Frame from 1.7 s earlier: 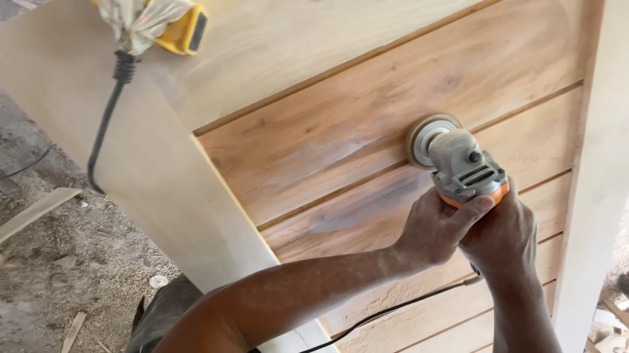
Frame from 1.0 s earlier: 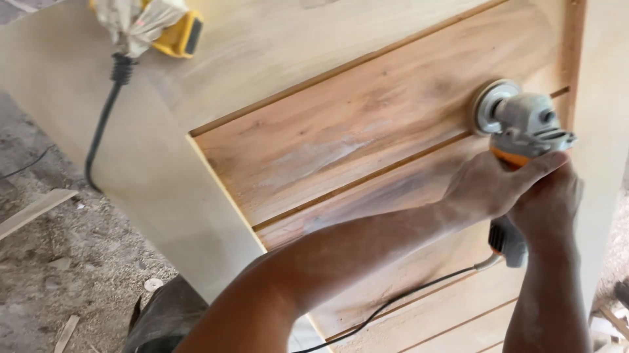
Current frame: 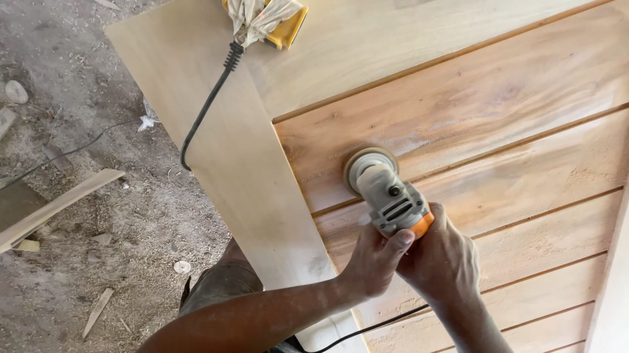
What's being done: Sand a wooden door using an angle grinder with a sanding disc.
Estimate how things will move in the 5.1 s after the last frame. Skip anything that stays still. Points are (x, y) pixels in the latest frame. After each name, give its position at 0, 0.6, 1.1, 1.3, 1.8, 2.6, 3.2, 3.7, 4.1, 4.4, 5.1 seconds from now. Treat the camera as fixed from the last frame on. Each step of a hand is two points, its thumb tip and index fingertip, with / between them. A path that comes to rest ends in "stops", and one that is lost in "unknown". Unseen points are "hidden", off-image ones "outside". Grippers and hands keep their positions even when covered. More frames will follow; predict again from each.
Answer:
grey and orange angle grinder: (397, 209) (496, 179) (585, 156) (491, 179) (366, 204) (529, 150) (585, 133) (377, 193) (480, 157) (561, 126) (458, 158)
left hand: (409, 233)/(417, 225) (513, 199)/(507, 197) (602, 180)/(568, 199) (511, 205)/(504, 209) (377, 228)/(391, 222) (558, 168)/(548, 166) (620, 154)/(574, 175) (393, 213)/(400, 198) (505, 173)/(504, 172) (599, 141)/(569, 156) (486, 168)/(487, 165)
right hand: (388, 233)/(422, 217) (468, 199)/(506, 186) (546, 172)/(566, 162) (464, 204)/(493, 193) (365, 227)/(394, 211) (504, 170)/(535, 155) (551, 157)/(569, 144) (378, 223)/(408, 195) (456, 185)/(499, 164) (530, 152)/(565, 141) (446, 183)/(472, 167)

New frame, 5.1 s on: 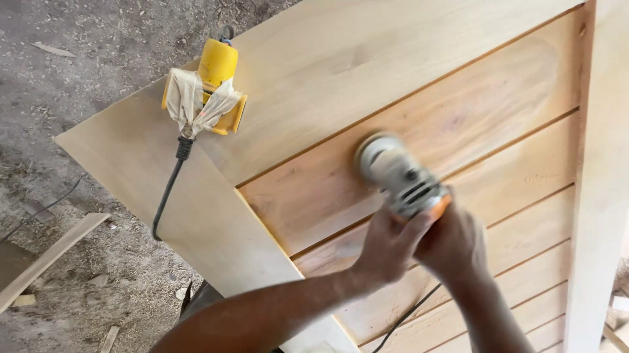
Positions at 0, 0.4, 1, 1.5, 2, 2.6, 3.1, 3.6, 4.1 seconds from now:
grey and orange angle grinder: (413, 194) (491, 179) (342, 277) (341, 294) (361, 331) (367, 330) (379, 328) (411, 312) (476, 284)
left hand: (432, 215)/(438, 201) (508, 203)/(493, 209) (340, 313)/(351, 280) (340, 332)/(349, 297) outside/(368, 335) outside/(377, 336) outside/(390, 335) (417, 345)/(416, 319) (489, 315)/(479, 286)
right hand: (408, 214)/(430, 195) (456, 203)/(471, 187) (335, 296)/(364, 284) (335, 315)/(363, 303) (354, 347)/(379, 329) (366, 347)/(389, 326) (379, 342)/(401, 327) (406, 330)/(428, 314) (463, 298)/(486, 284)

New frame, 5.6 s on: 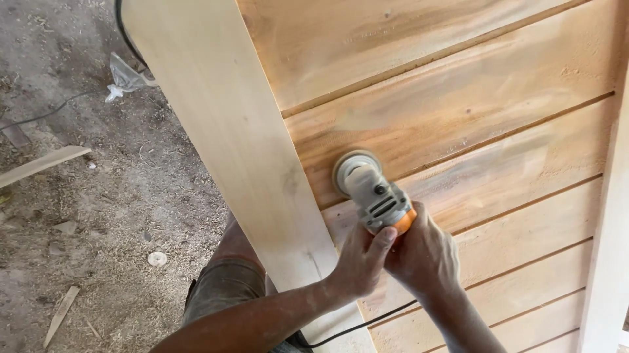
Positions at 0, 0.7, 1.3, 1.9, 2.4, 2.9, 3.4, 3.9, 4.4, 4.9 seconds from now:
grey and orange angle grinder: (381, 207) (515, 153) (574, 124) (366, 191) (429, 171) (523, 133) (518, 115) (369, 176) (446, 148) (536, 104)
left hand: (390, 228)/(392, 219) (537, 168)/(533, 163) (604, 140)/(557, 179) (375, 218)/(378, 204) (440, 189)/(439, 180) (547, 143)/(535, 147) (540, 129)/(524, 148) (376, 193)/(381, 185) (459, 164)/(454, 158) (567, 108)/(547, 127)
right hand: (377, 230)/(406, 209) (488, 177)/(518, 160) (546, 147)/(569, 133) (366, 217)/(393, 198) (416, 198)/(450, 179) (500, 159)/(533, 142) (488, 144)/(513, 122) (367, 199)/(398, 181) (432, 176)/(468, 160) (508, 133)/(549, 111)

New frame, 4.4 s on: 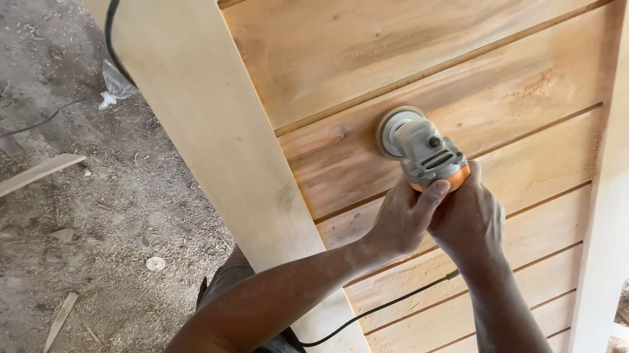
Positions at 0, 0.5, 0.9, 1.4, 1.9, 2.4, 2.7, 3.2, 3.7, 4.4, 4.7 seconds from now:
grey and orange angle grinder: (433, 164) (520, 119) (539, 108) (349, 172) (397, 157) (463, 122) (505, 101) (583, 71) (439, 138) (430, 137) (474, 113)
left hand: (444, 183)/(441, 173) (548, 127)/(531, 141) (567, 120)/(535, 144) (358, 189)/(365, 180) (405, 173)/(410, 168) (479, 131)/(475, 134) (525, 108)/(511, 116) (612, 85)/(563, 132) (453, 150)/(452, 149) (443, 148)/(439, 148) (494, 117)/(481, 122)
right hand: (420, 190)/(456, 174) (494, 146)/(533, 125) (505, 137)/(533, 116) (350, 193)/(377, 177) (393, 182)/(422, 171) (447, 151)/(480, 141) (487, 128)/(518, 113) (544, 99)/(569, 89) (423, 162)/(447, 147) (426, 159)/(452, 156) (461, 138)/(491, 131)

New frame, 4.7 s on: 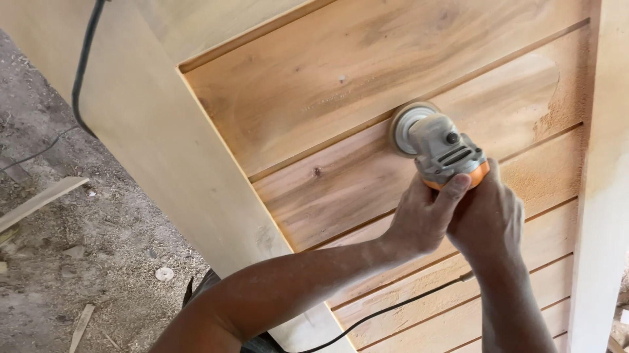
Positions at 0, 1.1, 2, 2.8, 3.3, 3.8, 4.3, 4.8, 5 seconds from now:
grey and orange angle grinder: (450, 161) (432, 187) (505, 194) (354, 291) (342, 287) (367, 332) (362, 314) (372, 339) (390, 330)
left hand: (464, 176)/(458, 167) (443, 206)/(440, 201) (352, 233)/(356, 223) (360, 329)/(364, 297) (339, 315)/(348, 295) outside/(370, 341) (362, 351)/(368, 323) outside/(380, 344) outside/(392, 339)
right hand: (440, 183)/(469, 174) (426, 210)/(446, 197) (475, 213)/(514, 197) (346, 310)/(372, 299) (331, 316)/(362, 303) (358, 349)/(386, 337) (356, 334)/(384, 324) (370, 351)/(395, 335) (383, 342)/(407, 333)

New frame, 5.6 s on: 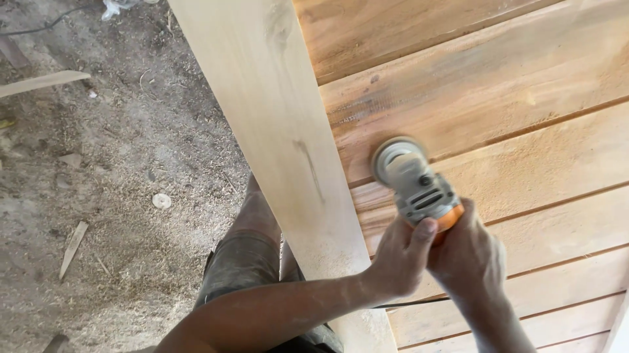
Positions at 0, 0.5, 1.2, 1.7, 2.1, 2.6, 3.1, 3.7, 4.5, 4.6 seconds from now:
grey and orange angle grinder: (427, 201) (396, 202) (380, 121) (399, 203) (456, 190) (424, 147) (414, 127) (512, 94) outside outside
left hand: (428, 218)/(441, 213) (394, 222)/(409, 212) (373, 142)/(392, 141) (392, 222)/(416, 211) (453, 212)/(467, 204) (423, 170)/(436, 167) (415, 145)/(432, 147) (531, 102)/(523, 112) outside outside
right hand: (419, 222)/(453, 210) (391, 224)/(426, 205) (367, 152)/(410, 143) (394, 220)/(429, 205) (436, 217)/(476, 206) (410, 177)/(451, 165) (403, 156)/(445, 143) (491, 131)/(541, 114) outside outside

